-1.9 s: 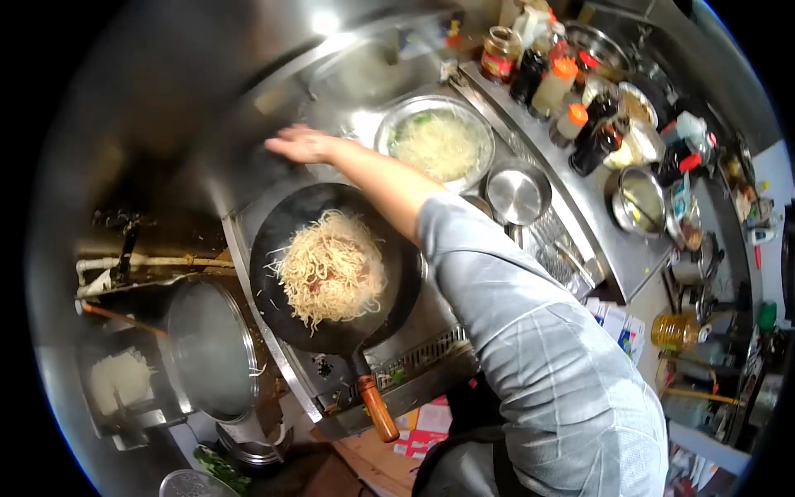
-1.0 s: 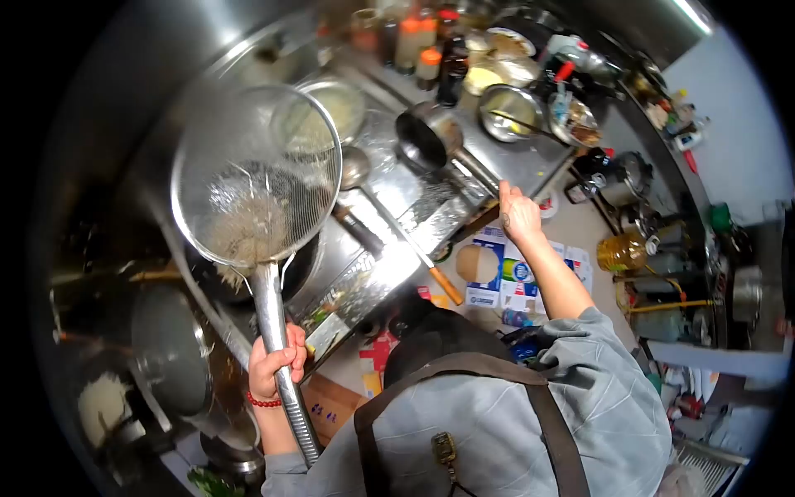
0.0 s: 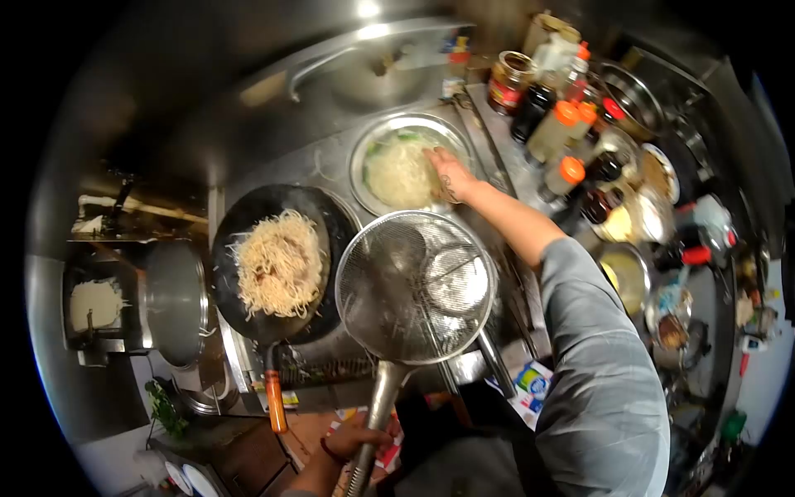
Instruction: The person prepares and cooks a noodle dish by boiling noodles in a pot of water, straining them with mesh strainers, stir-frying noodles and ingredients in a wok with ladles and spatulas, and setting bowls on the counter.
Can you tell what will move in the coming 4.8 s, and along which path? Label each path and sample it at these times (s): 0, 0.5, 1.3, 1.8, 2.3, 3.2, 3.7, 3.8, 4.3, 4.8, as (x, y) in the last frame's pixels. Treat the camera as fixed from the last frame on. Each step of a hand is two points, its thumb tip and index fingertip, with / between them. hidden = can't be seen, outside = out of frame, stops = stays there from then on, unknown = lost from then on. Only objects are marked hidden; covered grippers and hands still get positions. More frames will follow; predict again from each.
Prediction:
long-handled mesh strainer: (415, 288) (417, 280) (422, 266) (429, 283) (440, 278) (439, 294) (440, 288) (442, 287) (445, 293) (446, 296)
pale boiled noodles with greens: (402, 173) (407, 172) (416, 229) (435, 253) (429, 242) (441, 260) (430, 257) (428, 256) (450, 268) (449, 268)
left hand: (387, 438)/(384, 436) (380, 403)/(391, 408) (358, 362)/(377, 383) (375, 361)/(390, 375) (375, 368)/(385, 380) (394, 394)/(398, 378) (395, 397)/(399, 382) (397, 399)/(402, 385) (406, 399)/(408, 388) (409, 398)/(409, 389)
right hand: (437, 190)/(425, 148) (418, 188)/(405, 172) (427, 285)/(412, 271) (403, 196)/(397, 182) (422, 197)/(413, 191) (406, 187)/(409, 182) (421, 222)/(412, 226) (420, 267)/(409, 258) (389, 157)/(400, 139) (409, 202)/(409, 205)

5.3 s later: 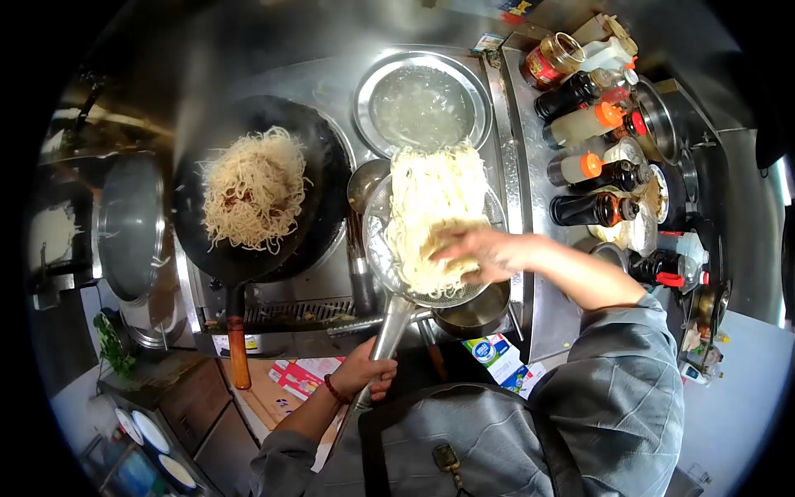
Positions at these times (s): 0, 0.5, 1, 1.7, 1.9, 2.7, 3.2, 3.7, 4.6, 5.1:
wide-rimmed steel basin: (422, 107) (422, 107) (422, 107) (423, 106) (422, 106) (421, 106) (420, 98) (464, 88) (546, 309) (557, 299)
pale boiled noodles with greens: (436, 221) (435, 236) (438, 228) (432, 236) (432, 237) (427, 229) stops
left hand: (396, 368)/(396, 351) (397, 368)/(397, 348) (394, 370)/(394, 352) (392, 373)/(392, 349) (394, 374)/(396, 348) (370, 117)/(357, 119) (350, 111)/(343, 114) (381, 121)/(362, 113) (462, 350)/(444, 324) (479, 338)/(465, 321)
right hand: (460, 260)/(438, 243) (390, 168)/(400, 146) (446, 287)/(426, 267) (482, 126)/(480, 126) (480, 126)/(475, 128) (482, 127)/(480, 128) (485, 103)/(484, 110) (553, 114)/(546, 119) (619, 335)/(612, 327) (630, 325)/(623, 319)

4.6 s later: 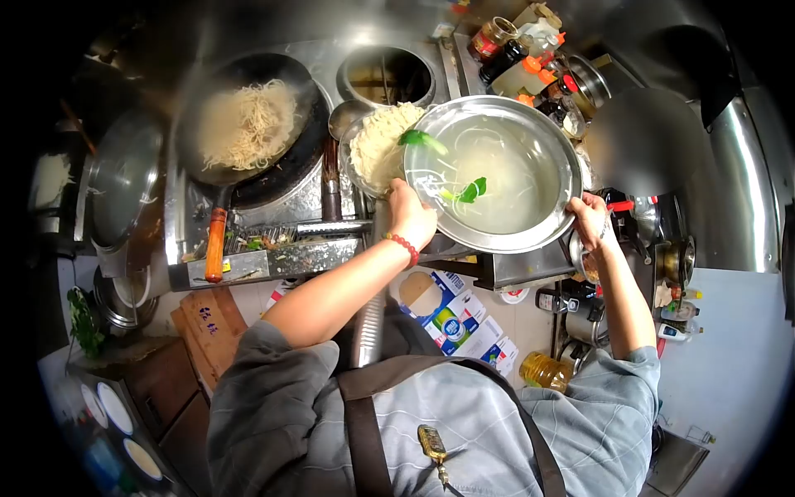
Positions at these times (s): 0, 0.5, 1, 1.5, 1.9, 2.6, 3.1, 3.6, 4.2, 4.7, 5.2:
wide-rimmed steel basin: (492, 173) (502, 172) (500, 174) (507, 180) (511, 190) (507, 191) (501, 189) (485, 167) (471, 143) (448, 129) (421, 123)
left hand: (424, 207)/(407, 187) (440, 212)/(426, 198) (446, 217)/(429, 203) (454, 226)/(438, 213) (459, 231)/(444, 219) (431, 252)/(419, 225) (373, 285)/(366, 271) (352, 286)/(345, 273) (345, 283)/(340, 266) stops
right hand: (566, 201)/(560, 200) (576, 200)/(569, 198) (578, 197)/(571, 196) (585, 201)/(580, 204) (584, 209)/(578, 210) (581, 204)/(577, 210) (579, 202)/(576, 207) (562, 166)/(565, 173) (540, 120)/(549, 135) (489, 95)/(511, 97) (411, 122)/(448, 96)

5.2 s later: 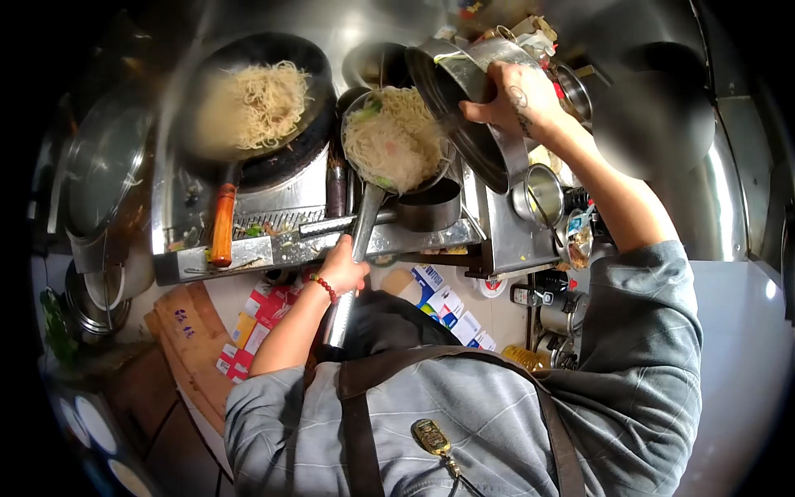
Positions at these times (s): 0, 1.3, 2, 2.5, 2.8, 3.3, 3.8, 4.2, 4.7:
long-handled mesh strainer: (396, 143) (401, 131) (400, 137) (413, 146) (411, 149) (471, 141) (424, 158) (431, 142) (426, 141)
wide-rimmed steel basin: (470, 112) (394, 68) stops
pale boiled noodles with greens: (395, 138) (400, 125) (399, 129) (412, 141) (409, 142) (468, 135) (421, 152) (428, 138) (422, 135)
steel ladle with wooden grip: (324, 185) (324, 185) (324, 185) (324, 185) (324, 185) (324, 185) (324, 185) (333, 178) (334, 223)
left hand: (364, 268)/(358, 250) (358, 271)/(349, 247) (355, 283)/(344, 263) (367, 278)/(360, 259) (376, 287)/(371, 254) (423, 316)/(411, 272) (415, 295)/(401, 267) (309, 268)/(294, 255) (305, 365)/(304, 348)
right hand: (470, 109)/(499, 92) (440, 50)/(447, 45) (433, 164)/(433, 169) (414, 228)/(419, 232) (355, 225)/(359, 232) (412, 240)/(419, 247) (393, 240)/(402, 246) (442, 230)/(444, 232) (313, 325)/(314, 314)

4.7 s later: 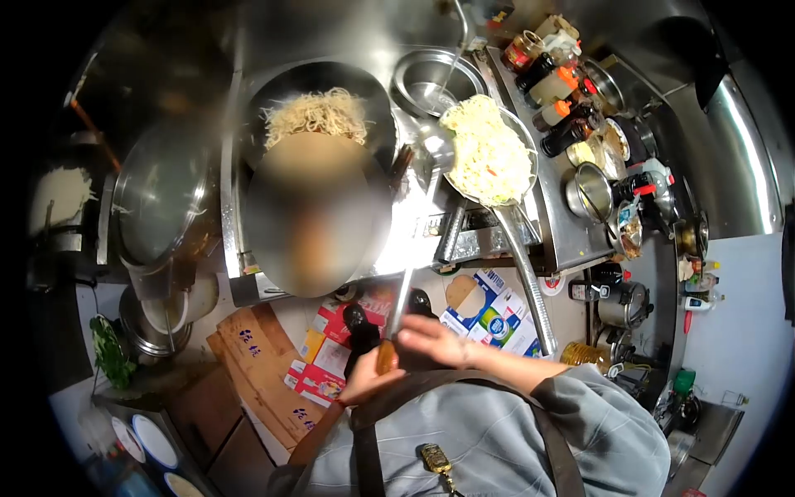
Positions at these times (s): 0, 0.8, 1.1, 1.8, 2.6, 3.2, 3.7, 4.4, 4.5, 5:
steel ladle with wooden grip: (419, 236) (346, 178) (406, 188) (377, 208) (381, 192) (384, 143) (398, 143) (392, 132) (411, 133) (378, 166)
black wok with wooden handle: (317, 124) (312, 124) (296, 151) (302, 141) (310, 133) (305, 138) (308, 131) (303, 152) (304, 143) (308, 132)
browned stir-fry noodles: (316, 122) (313, 130) (305, 165) (306, 147) (309, 139) (309, 144) (306, 124) (303, 138) (306, 143) (309, 132)
left hand: (400, 366)/(397, 352) (308, 234)/(313, 235) (306, 282)/(304, 288) (299, 273)/(294, 268) (306, 245)/(302, 243) (302, 275)/(299, 270) (308, 241)/(306, 239) (303, 283)/(301, 277) (303, 266)/(300, 264) (310, 236)/(304, 237)
right hand: (410, 329)/(408, 319) (370, 221)/(379, 227) (452, 232)/(464, 231) (437, 270)/(433, 243) (433, 236)/(425, 213) (437, 181)/(432, 162) (440, 182)/(439, 171) (458, 175)/(452, 159) (482, 197)/(475, 182) (428, 206)/(425, 189)

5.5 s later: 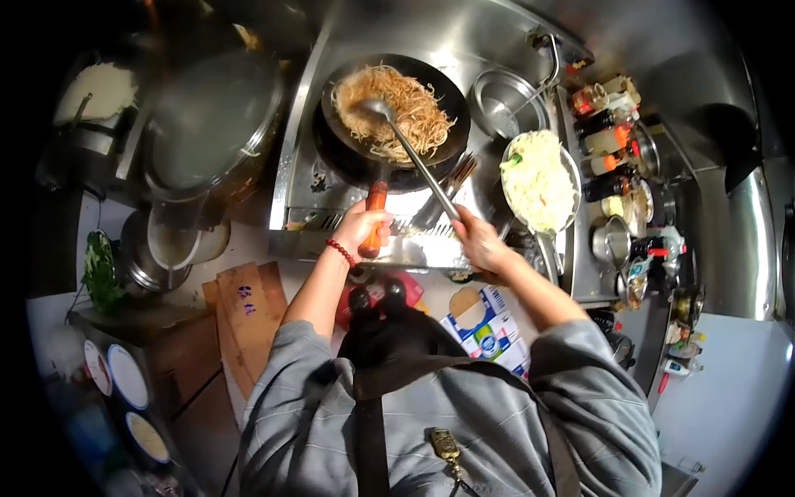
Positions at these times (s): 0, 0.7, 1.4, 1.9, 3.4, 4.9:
steel ladle with wooden grip: (420, 165) (487, 166) (453, 197) (460, 154) (413, 155) (437, 140)
black wok with wooden handle: (393, 113) (395, 112) (380, 123) (394, 112) stops
browned stir-fry noodles: (391, 113) (387, 119) (376, 132) (387, 117) (391, 107) (383, 111)
left hand: (387, 220)/(381, 216) (397, 217)/(390, 217) (383, 241)/(376, 233) (395, 213)/(388, 210) (392, 218)/(383, 214) (391, 221)/(383, 213)
right hand: (474, 226)/(475, 213) (547, 211)/(542, 195) (516, 249)/(512, 219) (501, 217)/(497, 209) (470, 227)/(470, 208) (482, 199)/(478, 184)

